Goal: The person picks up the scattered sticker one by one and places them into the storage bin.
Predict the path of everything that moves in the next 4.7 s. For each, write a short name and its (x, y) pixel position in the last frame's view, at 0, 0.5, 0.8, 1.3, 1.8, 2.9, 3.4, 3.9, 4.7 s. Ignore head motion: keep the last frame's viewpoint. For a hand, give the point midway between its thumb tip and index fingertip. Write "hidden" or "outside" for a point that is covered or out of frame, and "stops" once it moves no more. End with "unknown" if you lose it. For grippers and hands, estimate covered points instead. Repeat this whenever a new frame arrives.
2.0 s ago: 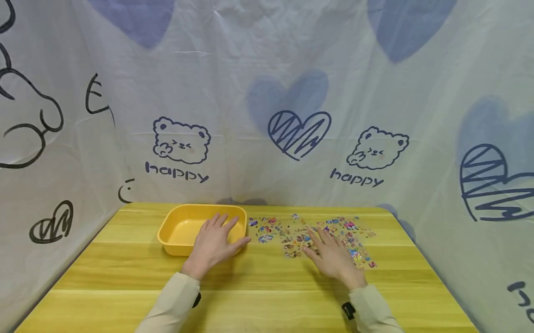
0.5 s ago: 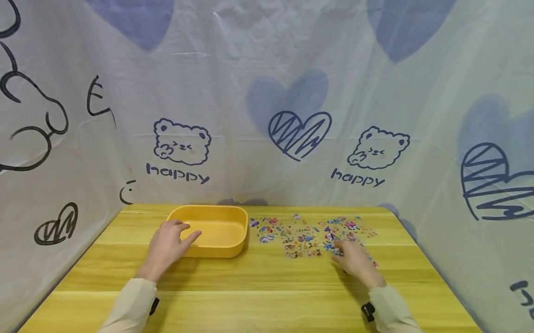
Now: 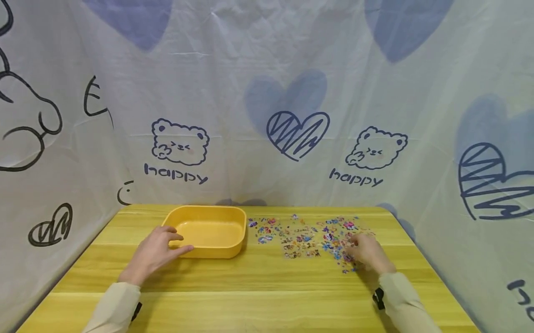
clear sticker sheet with pink figure: (353, 228) (353, 228) (353, 228) (356, 233) (357, 232) (350, 224) (347, 222) (339, 221) (307, 217)
left hand: (191, 239) (186, 243) (182, 244) stops
right hand: (341, 244) (355, 241) (359, 237) (363, 237) (366, 237) (363, 221) (360, 218) (352, 218) (323, 215)

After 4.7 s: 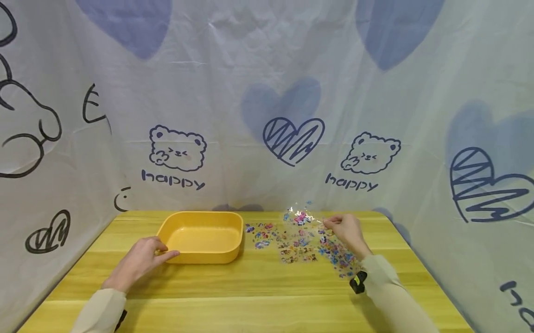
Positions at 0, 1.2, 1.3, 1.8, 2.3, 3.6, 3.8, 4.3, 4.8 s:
clear sticker sheet with pink figure: (304, 221) (243, 223) (241, 224) (221, 231) (205, 232) (195, 241) stops
right hand: (319, 219) (259, 220) (255, 220) (234, 226) (214, 231) (220, 235) (223, 233) (251, 229) (275, 236)

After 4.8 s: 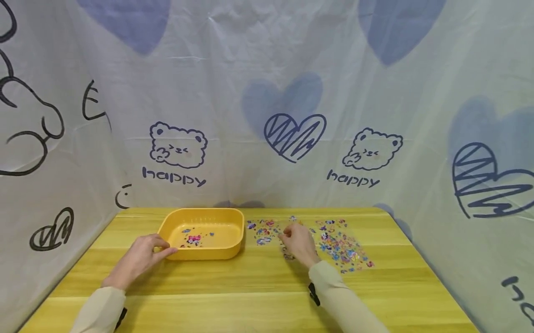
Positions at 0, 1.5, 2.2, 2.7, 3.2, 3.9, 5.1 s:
clear sticker sheet with pastel figures: (351, 257) (351, 257) (352, 256) (352, 255) (363, 253) (359, 240) (339, 239)
right hand: (277, 233) (360, 257) (361, 258) (363, 258) (376, 250) (371, 238) (353, 234)

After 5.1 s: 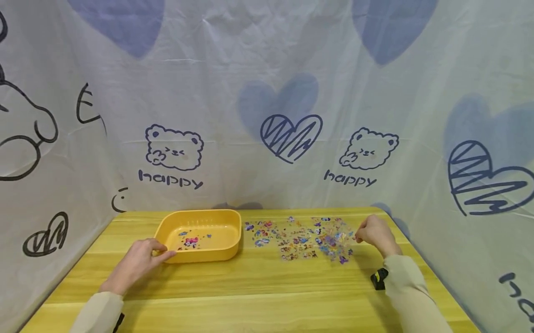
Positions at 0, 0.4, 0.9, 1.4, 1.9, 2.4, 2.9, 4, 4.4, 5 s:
clear sticker sheet with pastel figures: (336, 239) (338, 240) (326, 227) (310, 222) (293, 222) (277, 219) (257, 216) (216, 230) (214, 231) (212, 238)
right hand: (351, 234) (353, 234) (342, 224) (328, 221) (312, 220) (296, 220) (278, 218) (229, 230) (229, 227) (238, 227)

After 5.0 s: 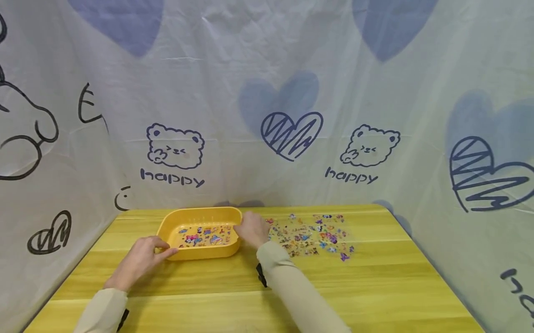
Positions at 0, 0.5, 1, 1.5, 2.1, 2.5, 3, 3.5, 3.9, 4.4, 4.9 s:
clear sticker sheet with dark blue figures: (330, 226) (330, 226) (330, 226) (330, 226) (330, 226) (329, 227) (331, 224) (330, 226) (330, 225) (334, 223) (332, 212)
right hand: (239, 225) (258, 230) (278, 231) (303, 232) (328, 224) (332, 227) (338, 226) (342, 224) (345, 227) (348, 221) (348, 214)

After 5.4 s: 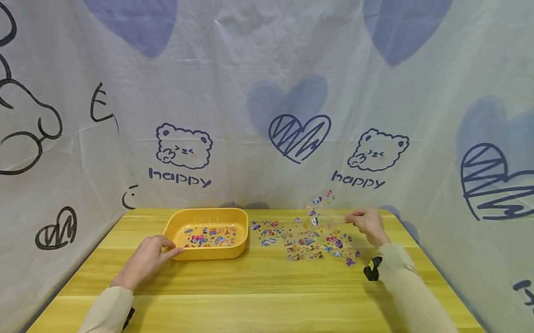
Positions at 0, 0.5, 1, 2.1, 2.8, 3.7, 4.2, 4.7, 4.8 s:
clear sticker sheet with dark blue figures: (325, 211) (303, 211) (289, 206) (244, 214) (216, 227) (211, 227) (206, 233) (200, 227) (200, 228)
right hand: (340, 215) (321, 215) (306, 209) (261, 217) (230, 227) (222, 228) (217, 233) (212, 230) (211, 230)

